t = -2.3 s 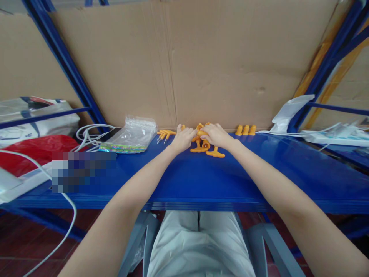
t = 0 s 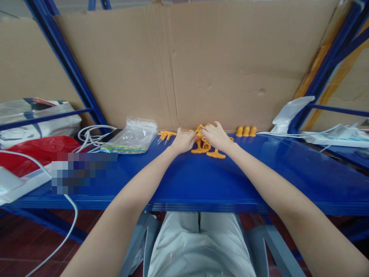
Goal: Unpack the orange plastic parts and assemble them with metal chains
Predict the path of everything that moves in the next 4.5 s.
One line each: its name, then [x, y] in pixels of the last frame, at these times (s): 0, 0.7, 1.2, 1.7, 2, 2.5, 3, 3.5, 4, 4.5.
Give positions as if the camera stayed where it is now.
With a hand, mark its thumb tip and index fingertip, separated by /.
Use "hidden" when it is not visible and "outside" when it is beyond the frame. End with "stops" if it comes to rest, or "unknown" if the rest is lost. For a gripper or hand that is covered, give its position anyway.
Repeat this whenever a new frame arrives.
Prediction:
orange T-handle corkscrew: [187, 132] hidden hidden hidden hidden [179, 125] [175, 125] [171, 132] [176, 134] [176, 134]
orange plastic sleeve: [200, 135] [236, 122] [239, 136] [237, 135] [236, 133] [233, 132] stops
left hand: [194, 137]/[193, 140] [186, 134]/[186, 135] [186, 135]/[187, 136] [185, 134]/[187, 135] [185, 133]/[187, 134] [181, 132]/[186, 129] [180, 131]/[179, 127] [173, 140]/[176, 136] stops
right hand: [203, 135]/[200, 132] [235, 125]/[234, 120] [241, 137]/[236, 131] [239, 138]/[234, 136] [236, 139]/[230, 137] stops

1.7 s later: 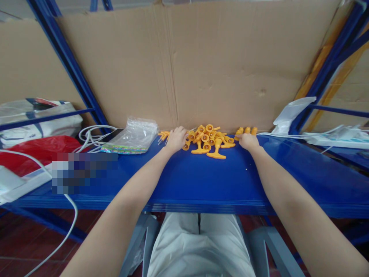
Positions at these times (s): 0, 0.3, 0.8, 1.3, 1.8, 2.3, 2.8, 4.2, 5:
orange T-handle corkscrew: hidden hidden [180, 125] [175, 125] [172, 132] [176, 134] stops
orange T-handle corkscrew: hidden hidden hidden hidden hidden [180, 141] [180, 141] hidden [189, 123]
left hand: [186, 134]/[187, 135] [185, 133]/[187, 134] [182, 132]/[186, 129] [180, 131]/[180, 127] [173, 140]/[176, 136] stops
right hand: [239, 138]/[234, 136] [237, 140]/[231, 138] [237, 140]/[231, 136] [235, 140]/[229, 137] [236, 140]/[231, 137] [236, 140]/[231, 138] [236, 140]/[231, 137] [233, 131]/[229, 128] [199, 126]/[200, 130]

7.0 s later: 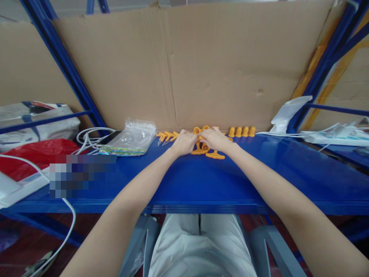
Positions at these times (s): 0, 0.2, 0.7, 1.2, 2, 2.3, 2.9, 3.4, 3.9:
orange plastic sleeve: [201, 138] [201, 138] [201, 137] [201, 137] [200, 137] [201, 137] [203, 136] [230, 123] [239, 135]
right hand: [200, 139]/[200, 138] [201, 138]/[200, 137] [202, 135]/[198, 135] [203, 134]/[198, 134] [201, 139]/[199, 136] [202, 137]/[199, 134] [204, 136]/[201, 133] [226, 124]/[227, 121] [238, 133]/[240, 132]

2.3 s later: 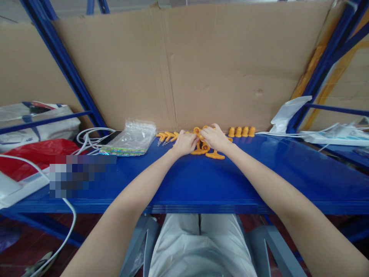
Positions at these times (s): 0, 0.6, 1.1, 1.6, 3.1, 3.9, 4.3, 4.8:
orange T-handle corkscrew: hidden [191, 136] [191, 137] [191, 138] [173, 128] [171, 134] stops
orange plastic sleeve: [201, 137] [203, 136] [229, 123] [239, 135] [232, 133] stops
orange T-handle corkscrew: hidden hidden hidden hidden [177, 144] [177, 144] [179, 143] [181, 134]
orange plastic sleeve: hidden hidden hidden hidden [186, 136] [186, 136] [187, 135] [188, 125]
left hand: [197, 139]/[195, 142] [195, 138]/[192, 141] [193, 138]/[191, 141] [194, 139]/[191, 142] [172, 133]/[175, 130] [174, 138]/[175, 139] [185, 140]/[185, 141] [184, 132]/[184, 132]
right hand: [202, 138]/[199, 134] [204, 136]/[201, 134] [226, 124]/[227, 121] [238, 133]/[240, 132] [232, 139]/[228, 139] [234, 140]/[229, 141] [234, 138]/[231, 142] [233, 132]/[229, 135]

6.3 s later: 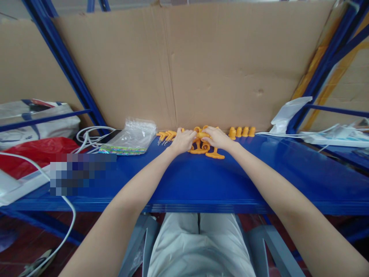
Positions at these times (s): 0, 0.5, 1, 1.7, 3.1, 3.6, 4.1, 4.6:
orange T-handle corkscrew: [183, 131] [186, 134] [190, 135] [191, 135] [186, 135] [181, 130] [179, 126] [173, 129]
orange plastic sleeve: [202, 135] [202, 132] [202, 132] [203, 132] [243, 126] [239, 136] stops
left hand: [194, 137]/[196, 137] [195, 135]/[197, 134] [201, 133]/[197, 137] [203, 134]/[197, 137] [190, 135]/[190, 135] [183, 130]/[185, 129] [178, 129]/[180, 127] [179, 136]/[178, 132]
right hand: [202, 137]/[200, 134] [207, 132]/[202, 130] [209, 131]/[201, 129] [209, 130]/[203, 129] [240, 127]/[243, 126] [238, 134]/[241, 133] unknown

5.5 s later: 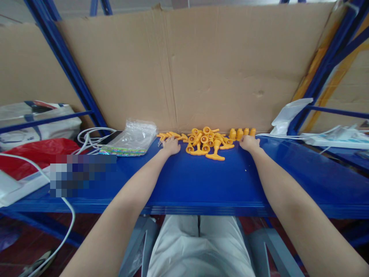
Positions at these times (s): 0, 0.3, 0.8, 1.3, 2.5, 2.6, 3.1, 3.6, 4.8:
orange corkscrew with sleeve: [190, 147] [190, 147] [190, 147] [191, 147] [191, 138] [192, 138] [196, 134] [197, 135] [199, 137]
left hand: [179, 145]/[179, 142] [179, 144]/[180, 142] [179, 145]/[181, 140] [187, 146]/[192, 143] [185, 138]/[188, 137] [185, 137]/[187, 137] [189, 137]/[189, 138] [192, 138]/[191, 139] [193, 139]/[195, 139]
right hand: [240, 140]/[238, 140] [240, 140]/[238, 140] [241, 140]/[240, 140] [241, 139]/[240, 139] [215, 129]/[213, 131] [207, 131]/[206, 133] [198, 130]/[201, 132] [199, 131]/[201, 132] [200, 133]/[206, 138]

